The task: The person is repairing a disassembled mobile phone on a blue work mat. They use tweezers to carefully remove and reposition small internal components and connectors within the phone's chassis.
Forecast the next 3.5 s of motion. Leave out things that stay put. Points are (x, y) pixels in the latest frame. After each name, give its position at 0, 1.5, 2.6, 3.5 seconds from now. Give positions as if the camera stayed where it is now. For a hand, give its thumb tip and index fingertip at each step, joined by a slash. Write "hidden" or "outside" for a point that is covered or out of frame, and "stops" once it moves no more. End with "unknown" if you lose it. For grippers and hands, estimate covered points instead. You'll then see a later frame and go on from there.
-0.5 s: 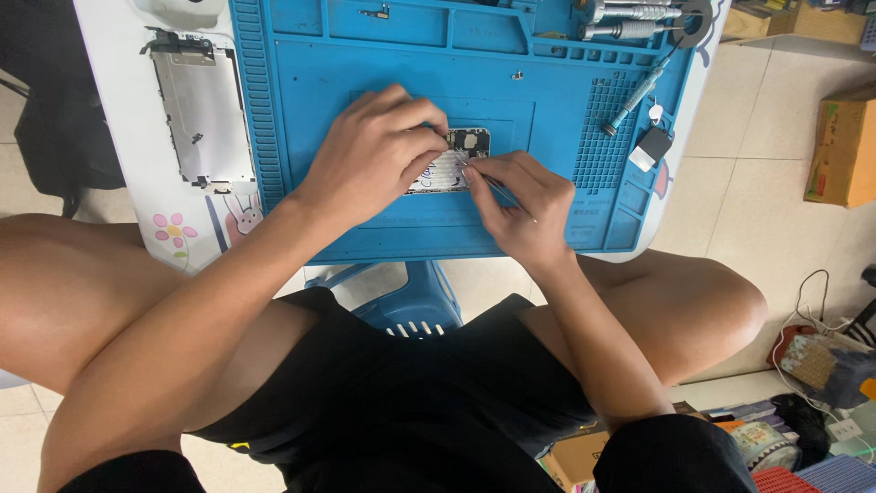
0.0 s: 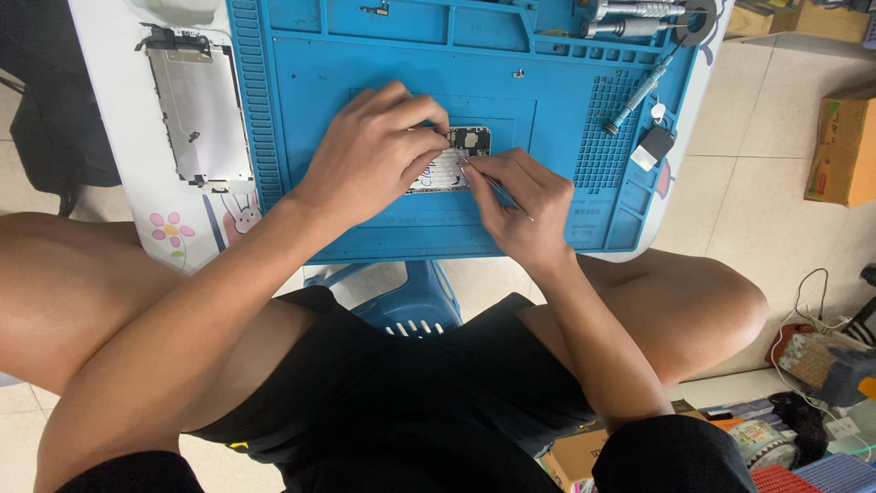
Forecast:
metal tweezers: (500, 189) (497, 187) (535, 169) (529, 180)
right hand: (469, 166)/(469, 166) (468, 165)/(468, 165) (505, 142)/(502, 144) (525, 144)/(493, 129)

